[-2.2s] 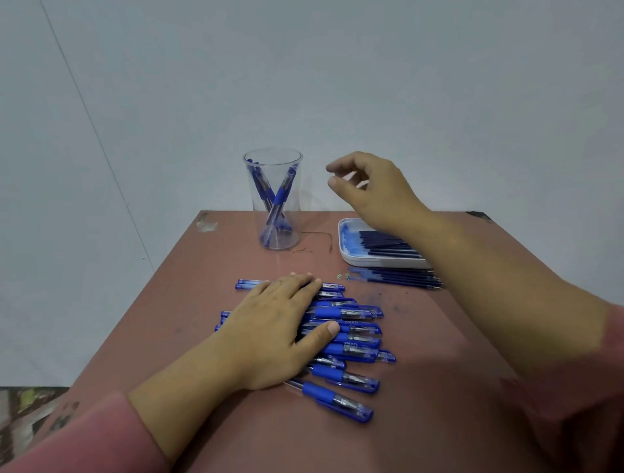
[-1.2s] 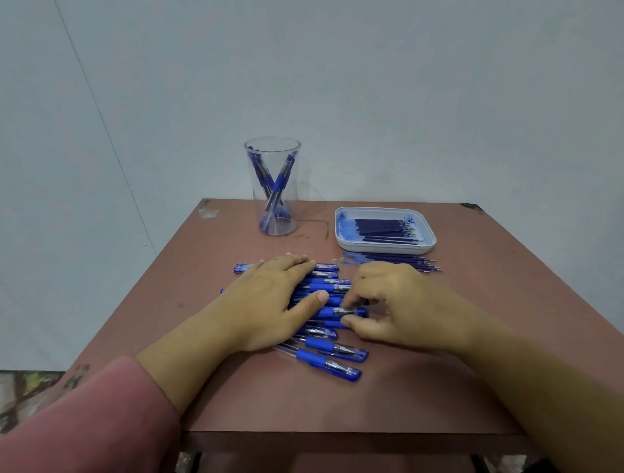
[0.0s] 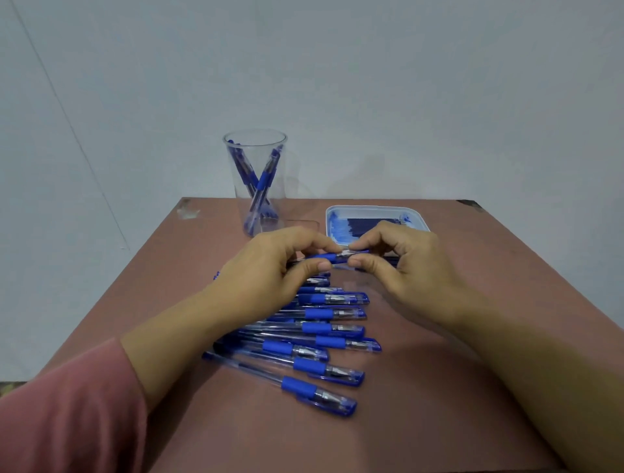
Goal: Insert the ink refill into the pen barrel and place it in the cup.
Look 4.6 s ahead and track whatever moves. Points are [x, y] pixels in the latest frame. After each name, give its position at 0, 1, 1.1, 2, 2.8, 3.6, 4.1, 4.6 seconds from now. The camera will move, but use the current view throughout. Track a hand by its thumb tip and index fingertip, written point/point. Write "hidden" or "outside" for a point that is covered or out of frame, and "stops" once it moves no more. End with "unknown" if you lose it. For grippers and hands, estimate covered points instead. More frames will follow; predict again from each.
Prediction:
blue gel pen barrel: [320, 258] [312, 260] [312, 263] [313, 261] [311, 261] [304, 255] stops
clear blue pen cap: [352, 255] [371, 286] stops
small metal pen tip: [345, 255] [339, 258] [338, 261] [340, 257] [339, 259] [359, 256] [350, 282] [350, 282]
left hand: [324, 262]/[338, 248] [320, 266]/[334, 241] [320, 267]/[333, 245] [319, 266]/[332, 245] [319, 266]/[331, 245] [312, 260]/[322, 240] [312, 264]/[323, 242] [314, 265]/[326, 241]
right hand: [350, 256]/[351, 248] [340, 255]/[340, 255] [340, 259]/[339, 257] [335, 266]/[338, 249] [336, 267]/[336, 249] [364, 256]/[352, 252] [370, 253]/[353, 247] [358, 258]/[358, 253]

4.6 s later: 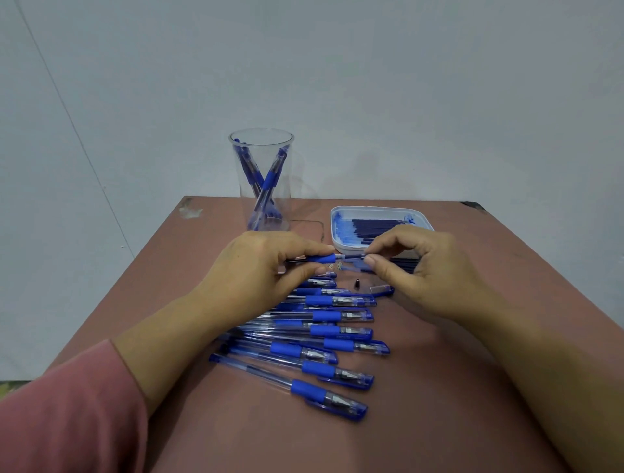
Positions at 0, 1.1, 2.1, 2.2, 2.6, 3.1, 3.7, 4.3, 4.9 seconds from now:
blue gel pen barrel: [315, 258] [311, 258] [309, 255] [308, 254] [305, 255] [305, 253] [302, 247] [303, 247] [306, 258]
blue ink refill: [352, 257] [386, 259] hidden hidden hidden hidden hidden hidden hidden
blue ink refill: hidden hidden hidden hidden [380, 236] [390, 218] [379, 255] [381, 251] [369, 260]
left hand: [322, 267]/[334, 243] [319, 267]/[327, 244] [315, 261]/[325, 240] [315, 262]/[324, 241] [311, 262]/[321, 240] [314, 259]/[321, 238] [312, 256]/[318, 233] [311, 256]/[318, 232] [314, 265]/[325, 242]
right hand: [367, 260]/[366, 256] [386, 260]/[383, 254] [385, 242]/[382, 233] [388, 233]/[380, 224] [373, 236]/[370, 233] [388, 224]/[380, 215] [380, 262]/[370, 246] [380, 254]/[373, 243] [375, 260]/[360, 250]

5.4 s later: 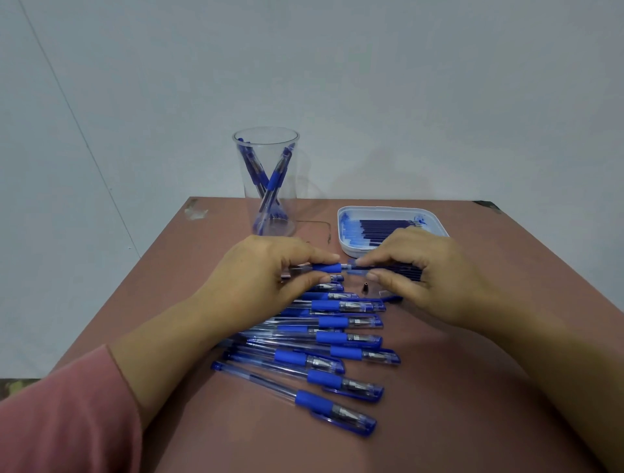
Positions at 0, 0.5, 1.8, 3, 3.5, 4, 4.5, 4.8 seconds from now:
small metal pen tip: [365, 289] [365, 289] [358, 255] [349, 262] stops
blue ink refill: [359, 266] [354, 263] [342, 256] hidden hidden hidden hidden hidden
right hand: [366, 272]/[354, 257] [370, 269]/[357, 252] [368, 261]/[360, 237] [351, 265]/[344, 254] [351, 269]/[345, 250] [350, 266]/[349, 261] [384, 289]/[372, 269] [383, 297]/[376, 289]

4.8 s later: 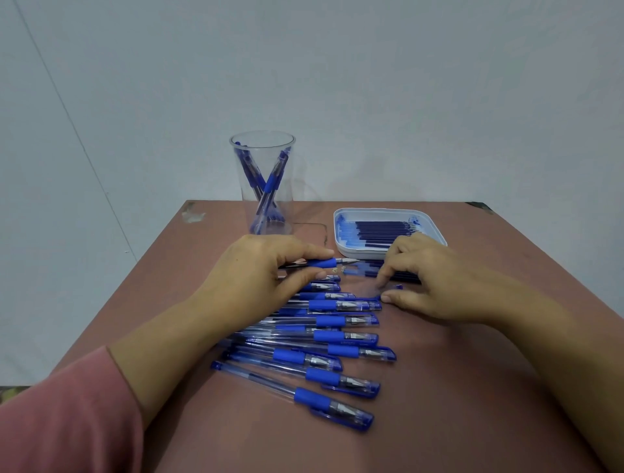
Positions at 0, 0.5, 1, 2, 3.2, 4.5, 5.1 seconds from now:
blue gel pen barrel: [315, 263] [319, 268] [322, 266] [325, 99] [269, 177] stops
clear blue pen cap: [392, 288] [369, 267] [359, 264] [372, 86] hidden hidden hidden
blue gel pen barrel: [312, 375] [312, 375] [312, 375] [312, 375] [312, 375] [327, 245] [322, 260]
clear blue pen cap: [362, 387] [362, 387] [362, 387] [362, 387] [362, 387] [367, 242] [358, 252]
small metal pen tip: hidden hidden hidden hidden [354, 394] [356, 243] [350, 253]
left hand: [325, 271]/[335, 248] [327, 274]/[339, 252] [332, 272]/[343, 252] [327, 311]/[313, 263] [324, 308]/[312, 267] [333, 257]/[342, 233] [327, 263]/[342, 246]
right hand: [379, 296]/[372, 288] [362, 271]/[355, 261] [348, 265]/[343, 256] [361, 86]/[360, 79] [357, 380]/[365, 367] [351, 252]/[359, 238] [348, 257]/[350, 248]

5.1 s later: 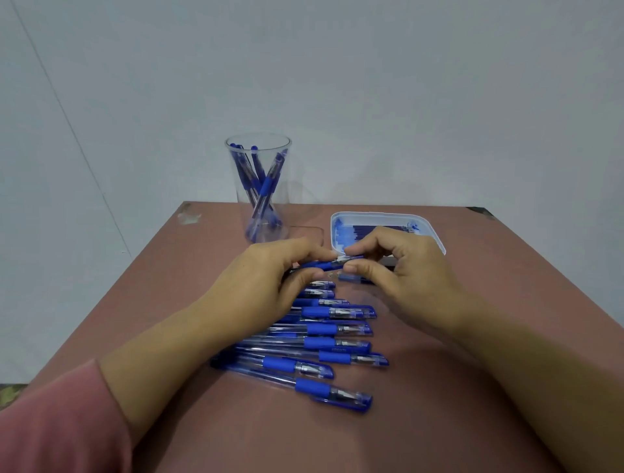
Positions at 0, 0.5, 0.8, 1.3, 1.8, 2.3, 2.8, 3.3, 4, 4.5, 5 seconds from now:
blue gel pen barrel: [314, 265] [310, 264] [304, 267] [307, 272] [311, 275] [310, 267] [311, 267] [310, 266] [301, 263] [297, 259] [306, 263]
clear blue pen cap: [349, 259] [362, 246] [372, 275] [366, 300] stops
small metal pen tip: [342, 259] [331, 257] [332, 266] [337, 272] [337, 274] [335, 268] [334, 268] [333, 266] [350, 263] [346, 284] [346, 284]
left hand: [320, 268]/[335, 251] [311, 263]/[339, 250] [314, 276]/[331, 251] [316, 280]/[327, 258] [322, 282]/[335, 262] [316, 272]/[325, 251] [319, 271]/[327, 251] [318, 271]/[326, 250] [309, 268]/[315, 248] [307, 265]/[311, 244] [312, 269]/[321, 246]
right hand: [341, 263]/[343, 254] [362, 250]/[365, 242] [370, 276]/[372, 269] [356, 273]/[352, 262] [336, 280]/[334, 274] [333, 274]/[334, 258] [332, 271]/[330, 263] [337, 265]/[333, 261] [360, 260]/[350, 257] [356, 267]/[336, 268] [345, 268]/[337, 260]

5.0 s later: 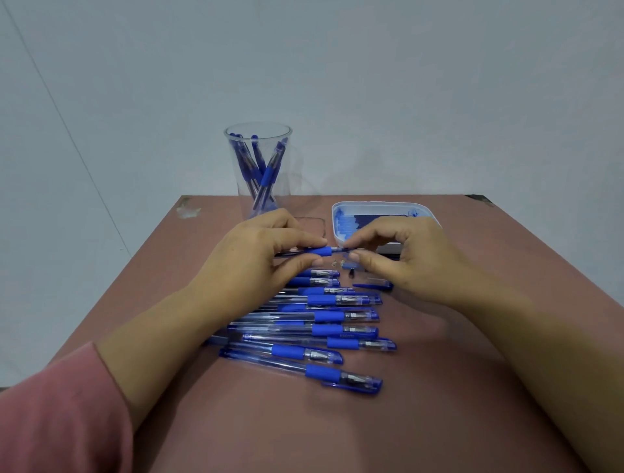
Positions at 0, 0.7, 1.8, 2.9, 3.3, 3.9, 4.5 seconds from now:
blue gel pen barrel: [312, 252] [316, 258] [303, 246] [300, 246] [299, 242] [301, 240] [309, 253]
blue ink refill: [342, 250] [380, 256] [398, 273] stops
blue ink refill: hidden hidden hidden [388, 216] [403, 237] [378, 247] [371, 252]
left hand: [318, 257]/[326, 235] [324, 265]/[331, 242] [313, 251]/[316, 233] [311, 251]/[315, 234] [310, 248]/[312, 229] [311, 246]/[315, 228] [318, 257]/[322, 238]
right hand: [350, 256]/[343, 248] [352, 264]/[338, 247] [398, 229]/[389, 221] [386, 219]/[385, 217] [403, 246]/[386, 231] [387, 256]/[369, 241] [375, 259]/[373, 249]

